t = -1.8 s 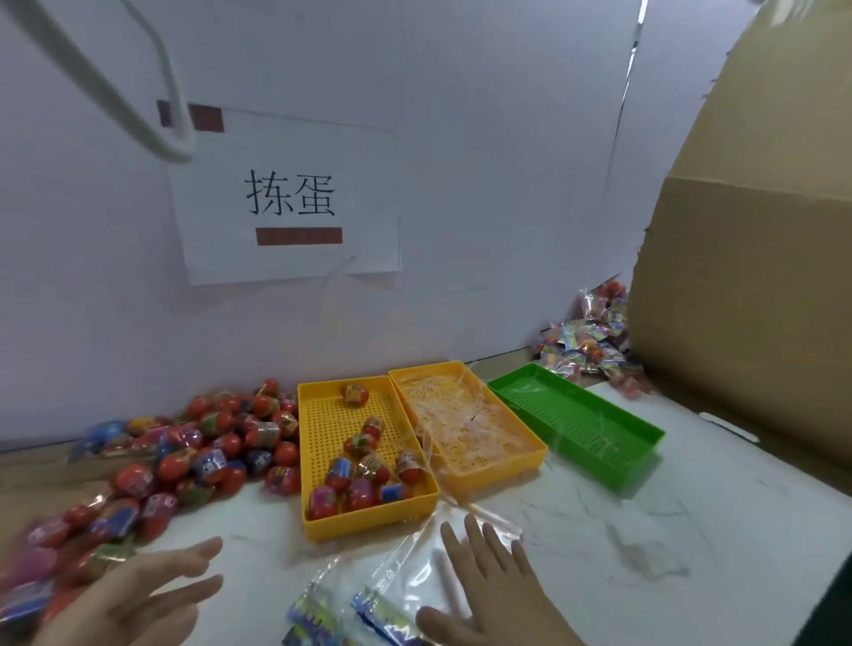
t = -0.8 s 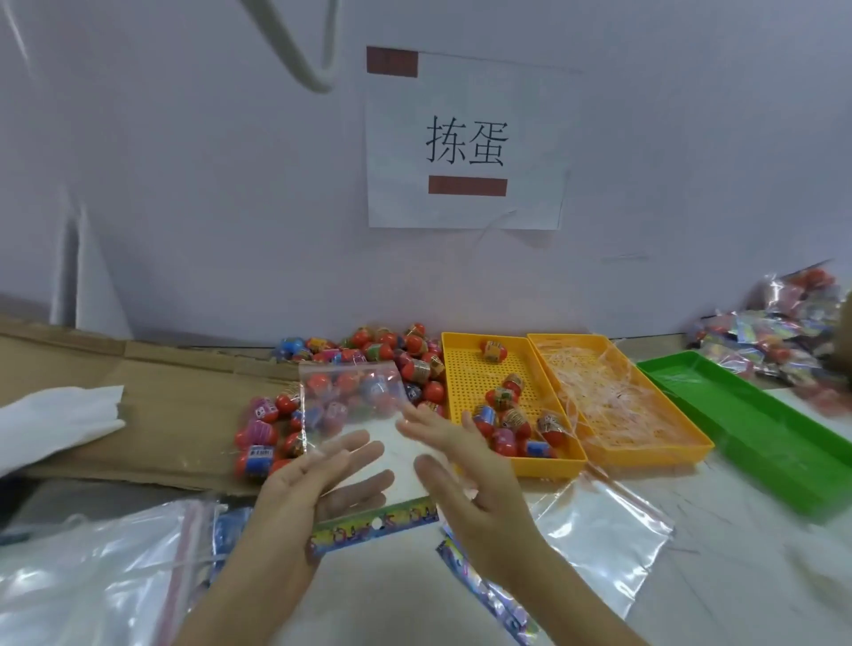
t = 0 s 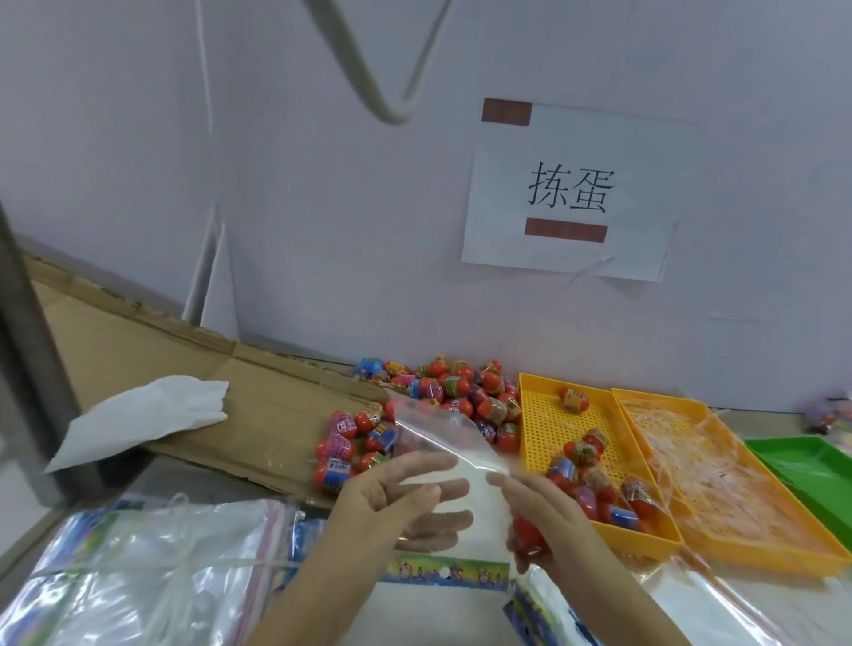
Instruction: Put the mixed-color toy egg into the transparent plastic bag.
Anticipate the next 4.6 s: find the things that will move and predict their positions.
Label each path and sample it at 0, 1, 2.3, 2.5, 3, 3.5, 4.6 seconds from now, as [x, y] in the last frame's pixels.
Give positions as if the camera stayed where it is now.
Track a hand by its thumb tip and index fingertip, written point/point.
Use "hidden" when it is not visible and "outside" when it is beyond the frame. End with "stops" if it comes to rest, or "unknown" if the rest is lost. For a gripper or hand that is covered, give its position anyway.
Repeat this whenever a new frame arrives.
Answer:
transparent plastic bag with colorful header: [449, 499] [501, 542] [491, 581] [489, 578] [489, 593] [482, 553] [441, 491]
red toy egg with pink wrapper: [530, 533] [563, 567] [523, 519] [554, 497] [520, 539] [477, 559] [425, 509]
left hand: [439, 494]/[458, 466] [535, 608]/[558, 535] [528, 554]/[506, 508] [513, 559]/[498, 484] [536, 578]/[529, 489] [474, 516]/[475, 461] [464, 522]/[423, 456]
right hand: [485, 496]/[478, 487] [524, 498]/[516, 492] [523, 522]/[526, 489] [555, 500]/[567, 475] [520, 542]/[517, 508] [498, 565]/[502, 458] [478, 423]/[475, 413]

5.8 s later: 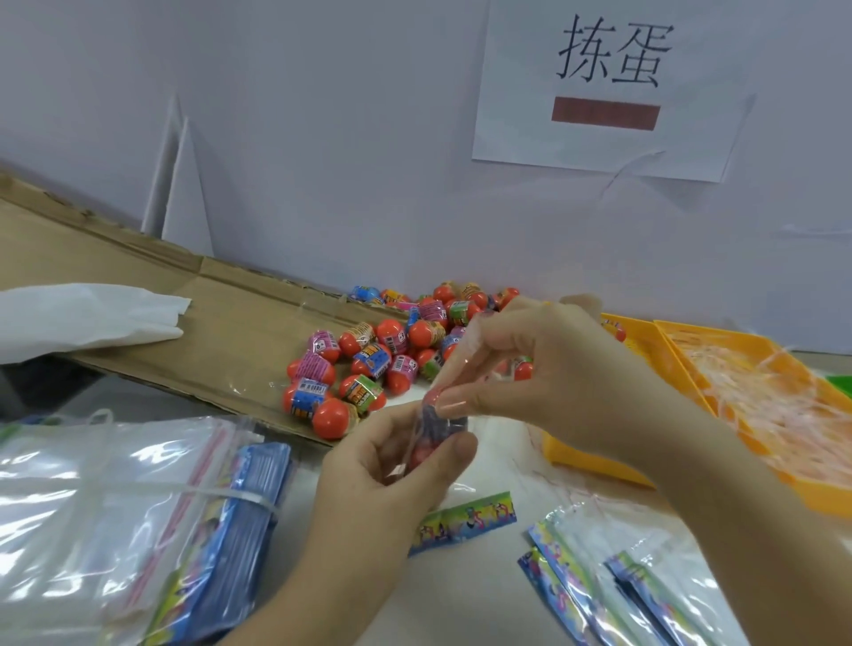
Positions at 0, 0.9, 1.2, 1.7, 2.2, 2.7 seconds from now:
transparent plastic bag with colorful header: [450, 446] [423, 422] [429, 431] [447, 431] [447, 430] [424, 433]
red toy egg with pink wrapper: [422, 457] [412, 472] [418, 479] [427, 473] [439, 474] [416, 470]
red toy egg with dark blue wrapper: [443, 417] [409, 401] [409, 410] [458, 421] [470, 425] [447, 421]
red toy egg with blue and yellow wrapper: hidden hidden [493, 291] [439, 337] [430, 386] [384, 405]
left hand: [481, 459]/[472, 413] [431, 421]/[416, 378] [438, 423]/[437, 399] [436, 422]/[452, 383] [442, 420]/[476, 397] [409, 399]/[436, 383]
right hand: [424, 403]/[434, 398] [445, 384]/[451, 362] [482, 282]/[509, 238] [434, 330]/[440, 319] [427, 361]/[415, 368] [472, 414]/[469, 398]

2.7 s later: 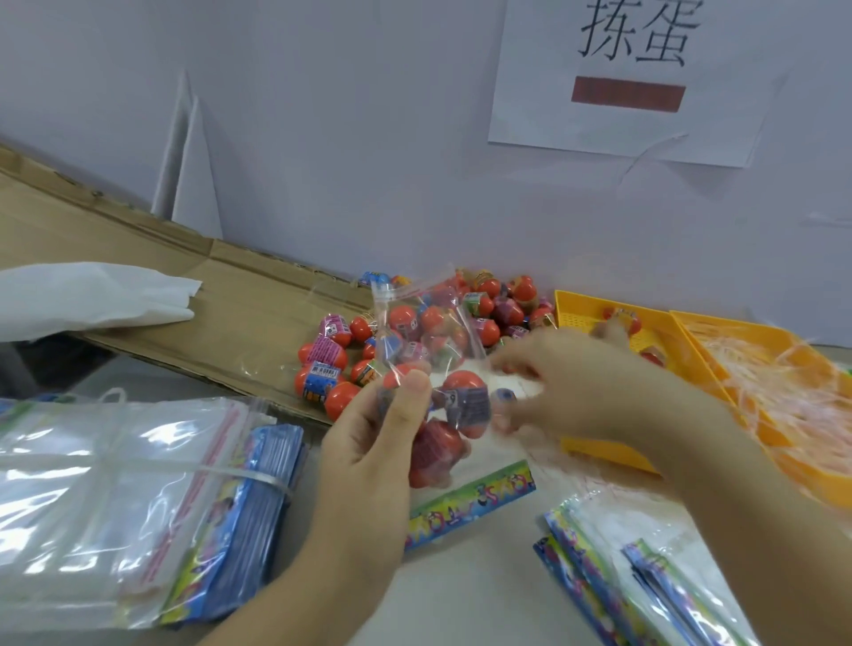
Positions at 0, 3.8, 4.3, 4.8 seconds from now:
transparent plastic bag with colorful header: [442, 416] [446, 469] [481, 485] [496, 488]
red toy egg with pink wrapper: [434, 453] [429, 506] [455, 519] [474, 531]
red toy egg with dark blue wrapper: [466, 404] [473, 469] [510, 488] [537, 515]
red toy egg with blue and yellow wrapper: [402, 386] [422, 452] [457, 461] [481, 475]
red toy egg with light blue wrapper: [503, 406] [459, 405] [500, 413] [539, 451]
left hand: [429, 380]/[454, 365] [372, 368]/[382, 336] [416, 382]/[426, 330] [494, 445]/[494, 406]
right hand: [485, 400]/[483, 385] [802, 381]/[784, 392] [569, 403]/[538, 351] [509, 439]/[506, 423]

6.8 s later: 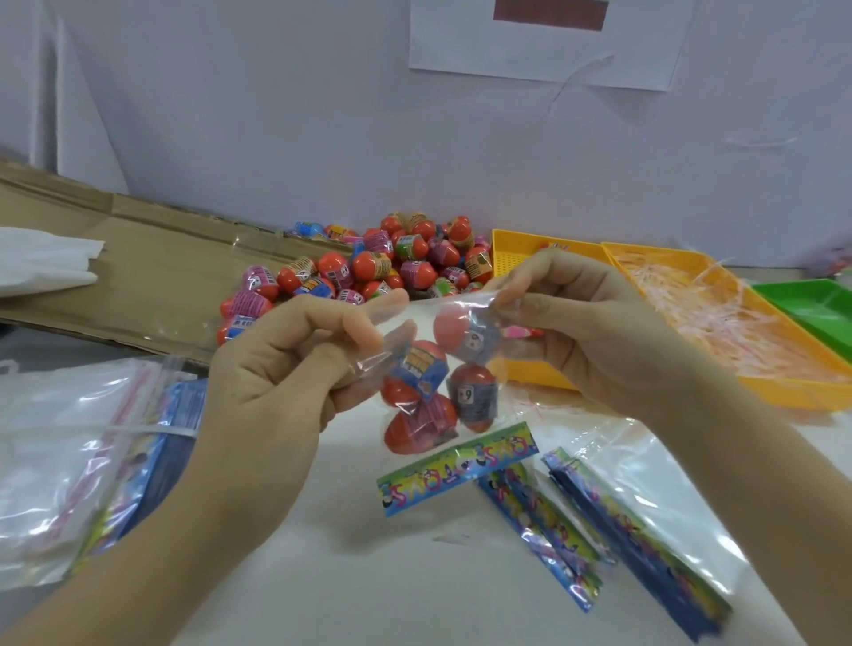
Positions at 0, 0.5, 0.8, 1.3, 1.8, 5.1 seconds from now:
transparent plastic bag with colorful header: [442, 393] [397, 407] [394, 434] [386, 397] [416, 390] [436, 403]
red toy egg with pink wrapper: [421, 425] [372, 433] [353, 453] [359, 436] [394, 431] [402, 431]
red toy egg with dark blue wrapper: [473, 397] [429, 429] [415, 451] [420, 425] [453, 419] [476, 414]
red toy egg with blue and yellow wrapper: [415, 373] [375, 386] [361, 398] [363, 382] [393, 377] [396, 373]
red toy egg with light blue wrapper: [467, 332] [437, 370] [426, 380] [418, 358] [443, 352] [460, 337]
left hand: [362, 346]/[378, 333] [346, 335]/[366, 309] [347, 325]/[349, 289] [330, 316]/[331, 287] [366, 346]/[373, 320] [362, 346]/[350, 294]
right hand: [500, 308]/[507, 300] [461, 357]/[449, 276] [438, 361]/[446, 366] [438, 352]/[425, 339] [471, 347]/[461, 340] [498, 321]/[510, 327]

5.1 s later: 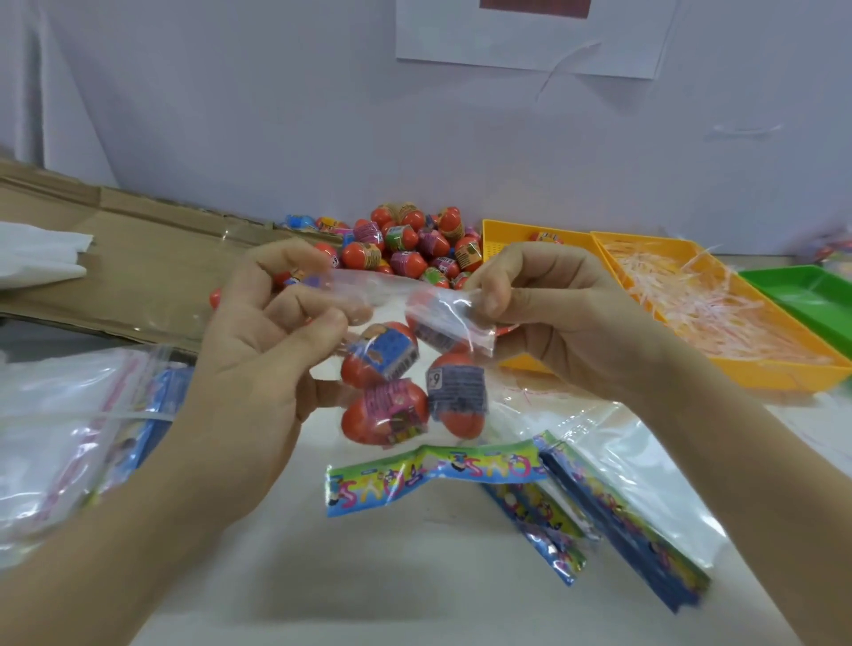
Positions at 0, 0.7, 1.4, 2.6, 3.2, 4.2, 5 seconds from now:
transparent plastic bag with colorful header: [419, 384] [410, 385] [421, 391] [412, 412] [408, 411] [418, 416] [415, 441]
red toy egg with pink wrapper: [386, 412] [378, 418] [385, 413] [389, 444] [383, 444] [397, 438] [387, 456]
red toy egg with dark blue wrapper: [458, 394] [444, 403] [457, 395] [444, 424] [435, 428] [446, 421] [442, 447]
red toy egg with blue and yellow wrapper: [379, 356] [374, 364] [380, 355] [385, 393] [377, 400] [390, 396] [380, 413]
red toy egg with light blue wrapper: [442, 320] [429, 332] [440, 320] [433, 358] [422, 368] [434, 361] [426, 390]
left hand: [347, 331]/[332, 277] [355, 328]/[368, 283] [339, 320]/[343, 340] [357, 318]/[373, 298] [362, 346]/[368, 315] [350, 371]/[377, 398] [330, 390]/[354, 416]
right hand: [479, 304]/[490, 309] [458, 312]/[439, 254] [487, 298]/[487, 298] [449, 312]/[436, 314] [440, 345]/[424, 320] [461, 351]/[472, 363] [458, 379]/[445, 387]

